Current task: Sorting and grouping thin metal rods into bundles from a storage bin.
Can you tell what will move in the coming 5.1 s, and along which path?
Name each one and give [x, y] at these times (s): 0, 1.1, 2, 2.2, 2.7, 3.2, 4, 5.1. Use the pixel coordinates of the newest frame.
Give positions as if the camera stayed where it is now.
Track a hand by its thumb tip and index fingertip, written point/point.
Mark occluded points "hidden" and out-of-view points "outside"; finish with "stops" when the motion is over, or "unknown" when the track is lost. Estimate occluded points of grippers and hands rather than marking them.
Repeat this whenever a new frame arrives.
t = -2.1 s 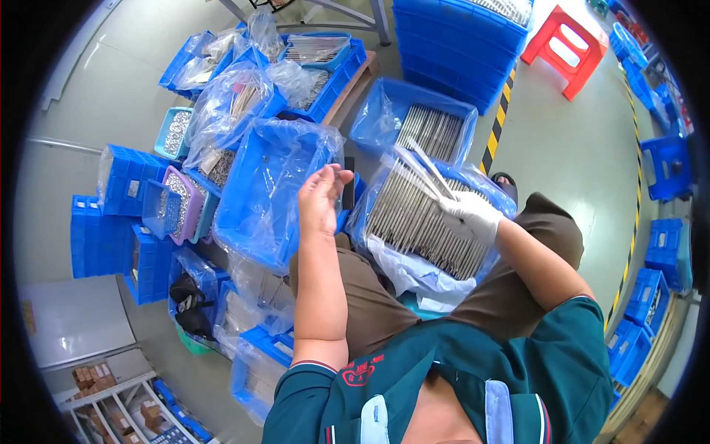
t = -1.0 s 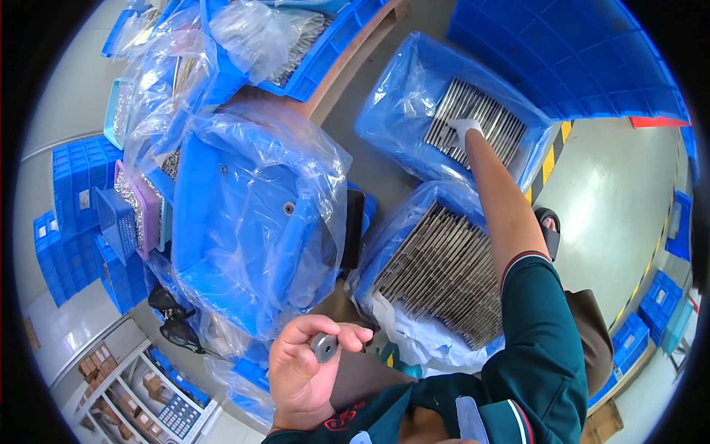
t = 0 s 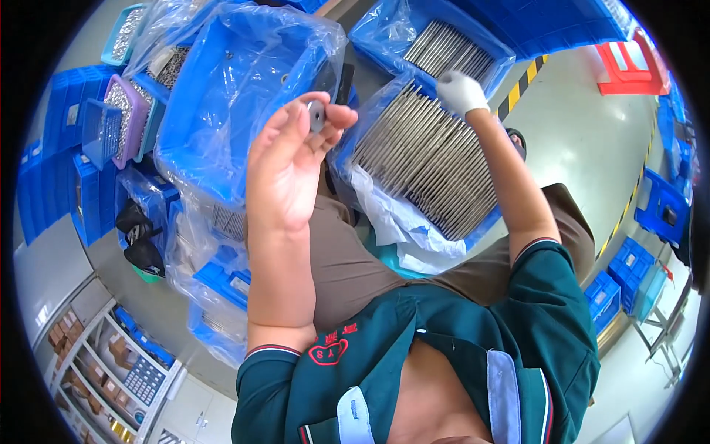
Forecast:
round metal ring gauge: [316, 115] [266, 116] [254, 118] [267, 113] [319, 104] [342, 109] [388, 120] [400, 134]
bundle of thin metal rods: hidden hidden [401, 126] [405, 134] [436, 117] [476, 98] [466, 138] [464, 150]
left hand: [293, 106]/[319, 100] [247, 111]/[271, 103] [242, 108]/[268, 103] [250, 105]/[275, 99] [308, 94]/[325, 96] [390, 98]/[422, 103] [389, 108]/[398, 107] [408, 126]/[416, 115]
right hand: [440, 83]/[439, 83] [403, 94]/[415, 99] [402, 120]/[401, 122] [394, 133]/[393, 139] [428, 120]/[423, 130] [447, 130]/[427, 144] [485, 177]/[489, 172] [483, 183]/[486, 180]

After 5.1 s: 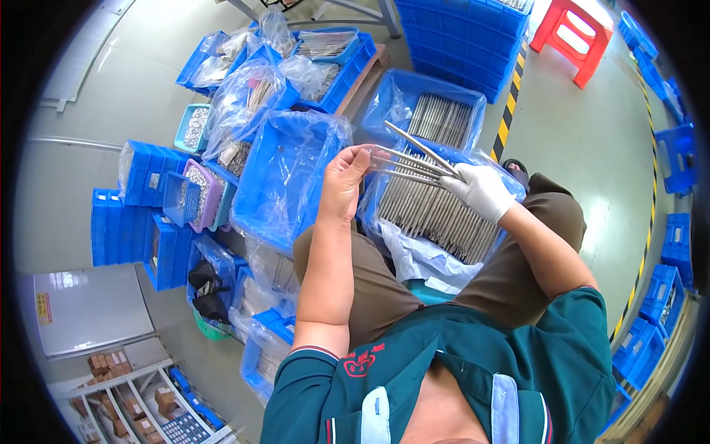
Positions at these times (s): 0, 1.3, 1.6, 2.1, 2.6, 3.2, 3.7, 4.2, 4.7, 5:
round metal ring gauge: [367, 159] [370, 165] [347, 153] [368, 161] [339, 155] [319, 154] stops
bundle of thin metal rods: [424, 164] [422, 182] [424, 183] [417, 204] [431, 152] [417, 118] [413, 118] [414, 111] hidden hidden
left hand: [366, 151]/[377, 148] [383, 166]/[388, 156] [352, 151]/[359, 147] [370, 157]/[378, 153] [330, 150]/[340, 150] [306, 152]/[325, 152] [303, 155]/[321, 157] [301, 157]/[322, 159] [302, 156]/[324, 160] [307, 151]/[327, 158]
right hand: [443, 181]/[454, 183] [441, 190]/[449, 194] [443, 193]/[454, 196] [436, 209]/[447, 210] [445, 170]/[443, 177] [411, 123]/[408, 126] [408, 119]/[406, 123] [415, 123]/[416, 123] [398, 119]/[398, 108] [395, 108]/[397, 105]

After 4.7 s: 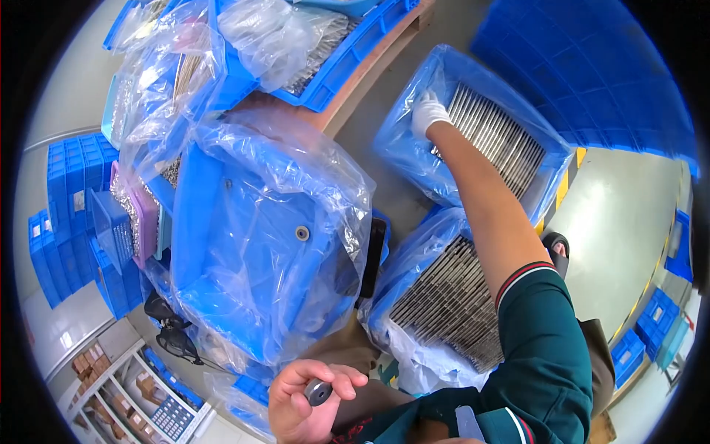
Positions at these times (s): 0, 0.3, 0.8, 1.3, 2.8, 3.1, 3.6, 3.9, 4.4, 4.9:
round metal ring gauge: [319, 392] [322, 380] [327, 379] [330, 404] [336, 364] [329, 363] [332, 373] [329, 381] [335, 357] hidden
bundle of thin metal rods: hidden hidden hidden hidden hidden hidden hidden [517, 282] [498, 305] [527, 368]
left hand: [292, 402]/[328, 373] [299, 392]/[333, 362] [302, 393]/[337, 361] [297, 412]/[332, 377] [320, 367]/[341, 354] [308, 366]/[330, 352] [323, 378]/[345, 362] [310, 385]/[334, 369] [330, 361]/[352, 349] [431, 330]/[452, 341]
right hand: [419, 120]/[420, 99] [420, 106]/[423, 99] [423, 97]/[430, 83] [502, 180]/[503, 159] [489, 281]/[494, 276] [485, 290]/[509, 285] [500, 273]/[517, 276] [521, 275]/[524, 277] [500, 288]/[494, 295] [546, 401]/[535, 392]

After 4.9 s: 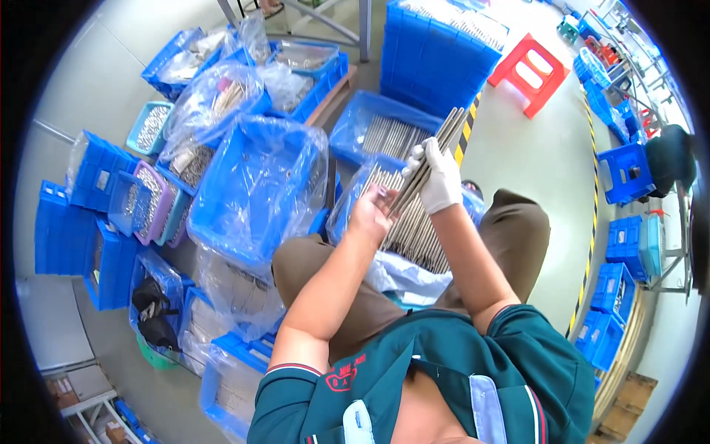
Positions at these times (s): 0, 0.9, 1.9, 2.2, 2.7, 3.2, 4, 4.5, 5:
round metal ring gauge: hidden hidden [329, 158] [351, 158] [371, 157] [354, 158] [369, 167] [371, 173] [373, 175]
bundle of thin metal rods: [427, 162] [414, 192] [404, 179] [419, 156] [420, 162] [423, 163] [415, 183] [415, 189] [412, 195]
left hand: [370, 182]/[385, 186] [368, 173]/[367, 190] [316, 147]/[330, 154] [340, 146]/[354, 155] [367, 147]/[377, 151] [357, 149]/[358, 150] [376, 167]/[376, 160] [379, 176]/[378, 169] [383, 176]/[381, 172]
right hand: [432, 142]/[426, 148] [471, 154]/[444, 159] [419, 205]/[419, 222] [431, 183]/[431, 193] [440, 185]/[445, 183] [442, 189]/[443, 187] [435, 202]/[434, 204] [433, 208]/[433, 211] [430, 215]/[426, 219]

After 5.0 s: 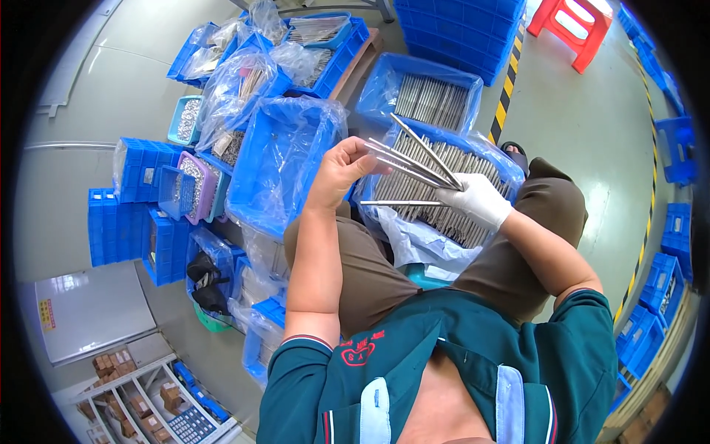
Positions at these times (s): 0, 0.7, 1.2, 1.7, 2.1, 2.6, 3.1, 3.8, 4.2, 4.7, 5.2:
round metal ring gauge: [367, 154] [364, 159] [361, 160] [316, 136] [291, 124] [270, 114] [356, 142] [370, 143] [371, 144] [368, 146] [312, 134]
single thin metal rod: hidden hidden hidden [328, 163] [244, 102] hidden hidden hidden hidden hidden hidden
left hand: [376, 156]/[379, 150] [372, 171]/[376, 153] [353, 154]/[361, 147] [282, 159]/[290, 165] [234, 116]/[244, 119] [270, 106]/[268, 104] [351, 124]/[363, 131] [372, 141]/[376, 135] [375, 143]/[380, 139] [369, 138]/[373, 137] [320, 129]/[328, 127]
right hand: [439, 193]/[439, 195] [431, 200]/[435, 211] [436, 186]/[441, 196] [434, 183]/[444, 200] [437, 184]/[444, 199] [439, 178]/[450, 189] [436, 179]/[451, 195] [439, 179]/[443, 185] [434, 180]/[440, 190] [432, 179]/[438, 190] [439, 188]/[440, 205]

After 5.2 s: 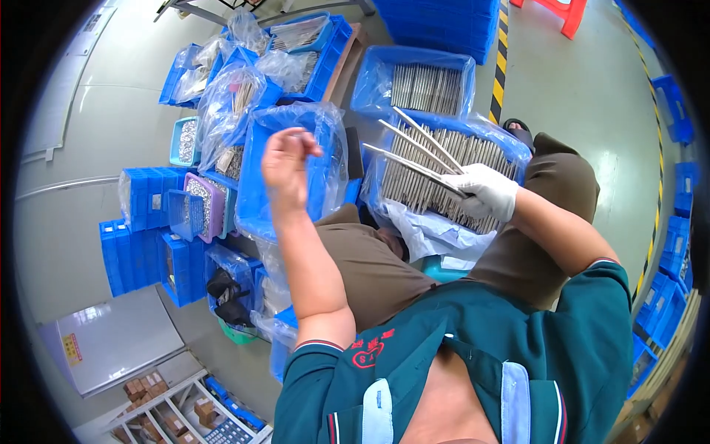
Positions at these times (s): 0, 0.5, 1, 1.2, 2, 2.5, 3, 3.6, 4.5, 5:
round metal ring gauge: [304, 143] [355, 144] [356, 148] [353, 141] [308, 135] [332, 139] [321, 137] [320, 135] [332, 134] [328, 140]
bundle of thin metal rods: [423, 159] [410, 179] [412, 179] [411, 191] [423, 166] [444, 93] [431, 101] hidden hidden hidden
left hand: [310, 138]/[319, 133] [355, 136]/[365, 137] [355, 141]/[361, 136] [342, 131]/[351, 131] [309, 124]/[317, 126] [323, 132]/[334, 131] [311, 131]/[326, 137] [307, 131]/[324, 135] [324, 128]/[335, 129] [318, 131]/[329, 134]
right hand: [440, 180]/[444, 197] [432, 189]/[444, 201] [433, 190]/[446, 202] [434, 199]/[447, 211] [447, 177]/[456, 197] [436, 102]/[435, 104] [427, 98]/[426, 102] [434, 91]/[434, 91] [460, 166]/[464, 166] [442, 163]/[451, 163]

